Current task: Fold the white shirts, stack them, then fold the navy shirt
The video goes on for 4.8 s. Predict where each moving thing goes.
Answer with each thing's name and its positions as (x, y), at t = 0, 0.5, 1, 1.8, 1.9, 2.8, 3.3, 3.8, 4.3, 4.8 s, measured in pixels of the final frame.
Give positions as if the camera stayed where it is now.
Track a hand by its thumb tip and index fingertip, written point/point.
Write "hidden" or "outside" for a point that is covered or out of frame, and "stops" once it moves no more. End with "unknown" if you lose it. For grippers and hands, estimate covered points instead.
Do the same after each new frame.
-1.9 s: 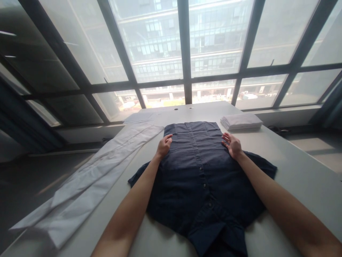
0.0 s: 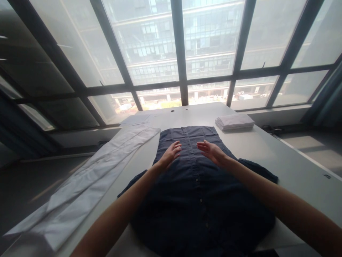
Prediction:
navy button-up shirt: (198, 184) (198, 181) (197, 176) (195, 173) (195, 172) (197, 177) (197, 174) (197, 170) (197, 169) (196, 160)
left hand: (180, 147)/(181, 142) (162, 136)/(167, 136) (175, 131)/(181, 130) (164, 129)/(166, 126) (162, 128)/(164, 126) (165, 181)/(168, 168) (170, 164)/(171, 155) (170, 165)/(171, 155) (184, 151)/(181, 144) (184, 144)/(181, 139)
right hand: (204, 142)/(197, 144) (225, 130)/(213, 131) (203, 127)/(194, 127) (214, 123)/(206, 121) (218, 122)/(209, 120) (214, 172)/(212, 160) (209, 159)/(210, 149) (209, 158)/(209, 149) (198, 147)/(200, 140) (196, 142)/(198, 135)

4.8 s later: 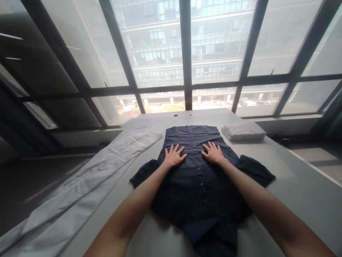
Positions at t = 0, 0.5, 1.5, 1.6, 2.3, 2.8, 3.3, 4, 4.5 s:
left hand: (187, 155)/(184, 147) (176, 160)/(175, 152) (176, 177)/(179, 166) (177, 180)/(181, 169) (194, 222)/(199, 218) (197, 215)/(206, 202) (209, 192)/(215, 186) (228, 166)/(226, 164) (233, 180)/(235, 170)
right hand: (201, 152)/(204, 145) (222, 152)/(223, 147) (226, 166)/(219, 158) (226, 168)/(219, 161) (219, 202)/(223, 206) (253, 161)/(255, 158) (259, 159)/(259, 160) (253, 150)/(245, 156) (234, 170)/(233, 159)

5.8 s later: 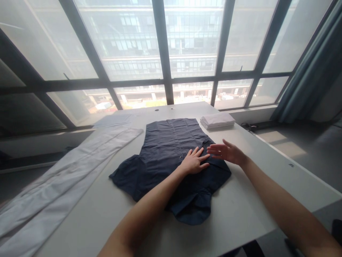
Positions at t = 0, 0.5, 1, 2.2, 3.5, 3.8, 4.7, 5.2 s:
right hand: (221, 141)/(211, 147) (218, 144)/(210, 150) (228, 136)/(217, 137) (222, 141)/(212, 157) (223, 139)/(215, 141) (234, 136)/(226, 135) (219, 149)/(216, 157) (224, 139)/(217, 138)

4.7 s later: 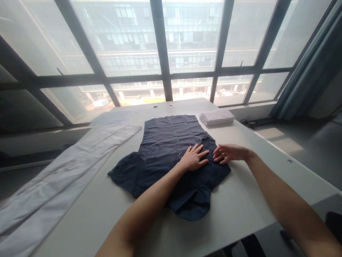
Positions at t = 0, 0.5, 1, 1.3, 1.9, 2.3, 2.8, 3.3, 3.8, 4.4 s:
right hand: (218, 145)/(215, 153) (223, 136)/(217, 134) (227, 135)/(221, 133) (229, 133)/(224, 131) (223, 134)/(218, 133) (223, 134)/(217, 132) (227, 134)/(218, 132) (225, 133)/(216, 133) (220, 137)/(216, 136) (214, 142)/(209, 145)

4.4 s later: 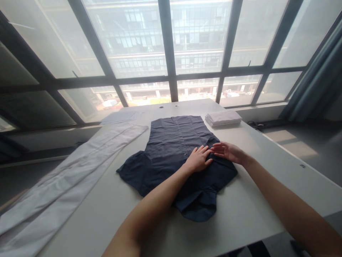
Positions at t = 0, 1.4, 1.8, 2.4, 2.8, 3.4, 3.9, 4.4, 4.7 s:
left hand: (213, 160)/(212, 151) (213, 160)/(212, 151) (205, 155)/(208, 150) (180, 198)/(185, 200) (179, 220)/(186, 201) (178, 190)/(182, 177) (186, 210)/(194, 184) (187, 214)/(194, 183) (187, 215)/(194, 183)
right hand: (220, 143)/(215, 146) (228, 136)/(224, 137) (215, 147)/(213, 148) (213, 186)/(209, 189) (222, 200)/(211, 192) (211, 186)/(218, 187) (202, 174)/(204, 175) (200, 183)/(195, 177) (196, 182)/(189, 178)

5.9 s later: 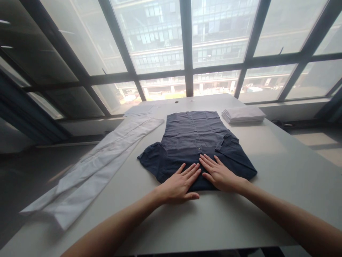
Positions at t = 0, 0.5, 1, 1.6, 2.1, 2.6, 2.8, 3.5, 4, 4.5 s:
left hand: (200, 200)/(204, 171) (160, 151)/(162, 144) (146, 155)/(139, 160) (148, 157)/(144, 155) (159, 145)/(158, 139) (171, 157)/(174, 150) (173, 158)/(176, 150) (178, 162)/(182, 153) (178, 163)/(182, 153) (167, 152)/(171, 147)
right hand: (203, 175)/(198, 160) (205, 168)/(200, 154) (210, 159)/(205, 149) (213, 157)/(208, 147) (213, 157)/(208, 148) (213, 157)/(208, 152) (214, 156)/(209, 153) (232, 143)/(225, 139) (219, 154)/(217, 145) (221, 149)/(218, 144)

